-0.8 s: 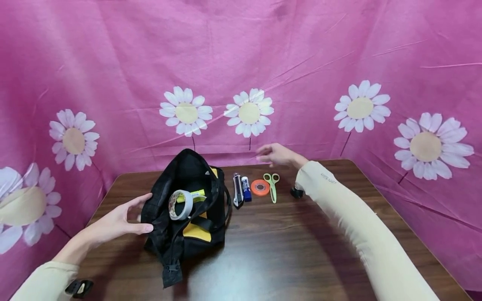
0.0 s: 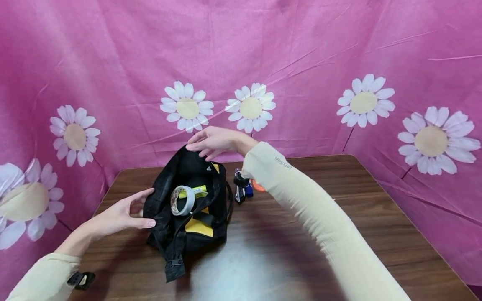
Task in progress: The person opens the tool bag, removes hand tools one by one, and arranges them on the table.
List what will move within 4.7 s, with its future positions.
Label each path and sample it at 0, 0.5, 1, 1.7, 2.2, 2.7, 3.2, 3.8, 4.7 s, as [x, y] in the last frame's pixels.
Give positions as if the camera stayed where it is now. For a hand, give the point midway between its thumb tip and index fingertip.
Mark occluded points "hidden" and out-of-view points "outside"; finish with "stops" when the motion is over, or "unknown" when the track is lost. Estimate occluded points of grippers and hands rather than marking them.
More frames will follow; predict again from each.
white tape roll with patterned core: [182, 201] [182, 201] [182, 201] [182, 201] [183, 201] [183, 201] [182, 201] [181, 198] [223, 170]
right hand: [190, 146] [179, 179] [179, 184] [176, 172] [181, 198] [180, 196] [181, 195] [178, 188] [219, 162]

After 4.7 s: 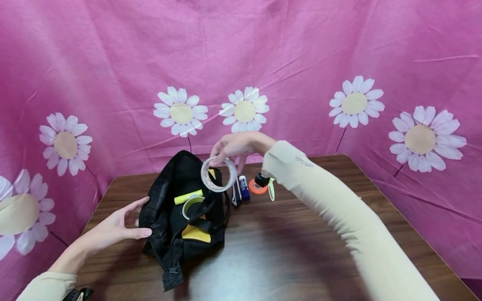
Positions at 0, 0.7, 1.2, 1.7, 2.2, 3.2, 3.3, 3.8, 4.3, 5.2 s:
white tape roll with patterned core: [218, 174] [277, 167] [292, 177] [296, 182] [294, 185] [292, 182] stops
right hand: [214, 165] [279, 158] [298, 168] [302, 174] [300, 179] [303, 173] [304, 172] [276, 157] [214, 162] [167, 201]

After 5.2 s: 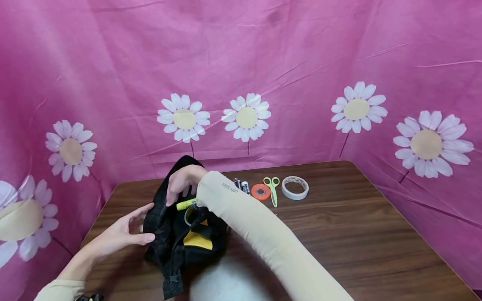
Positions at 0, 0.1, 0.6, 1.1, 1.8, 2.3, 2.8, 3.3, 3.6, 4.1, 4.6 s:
white tape roll with yellow core: [196, 215] [196, 215] [196, 215] [196, 215] [188, 222] [185, 216] [186, 215] [183, 212] [182, 208] [192, 197] [227, 174]
right hand: [168, 206] [168, 209] [174, 212] [181, 207] [189, 219] [186, 209] [187, 207] [182, 205] [179, 201] [188, 189] [228, 165]

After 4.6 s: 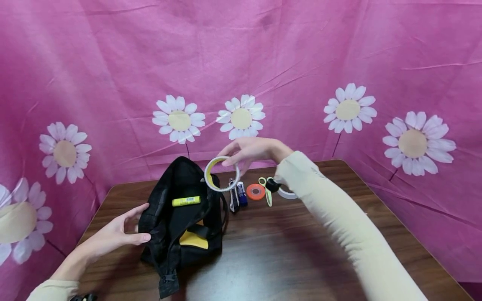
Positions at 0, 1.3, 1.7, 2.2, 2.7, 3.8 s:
white tape roll with yellow core: [222, 174] [304, 169] [315, 175] [317, 183] [315, 187] [313, 185]
right hand: [223, 165] [315, 161] [328, 168] [331, 177] stops

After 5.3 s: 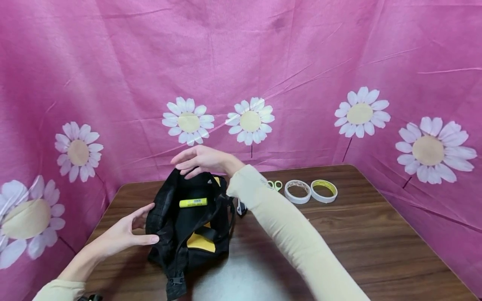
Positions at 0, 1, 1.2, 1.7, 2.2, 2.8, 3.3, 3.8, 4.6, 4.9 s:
yellow glue stick: [193, 202] [193, 202] [193, 202] [193, 202] [191, 206] [189, 210] [190, 210] [189, 199] [256, 149] [296, 148]
right hand: [178, 166] [184, 191] [181, 194] [184, 196] [185, 208] [184, 210] [184, 210] [181, 195] [252, 142] [294, 140]

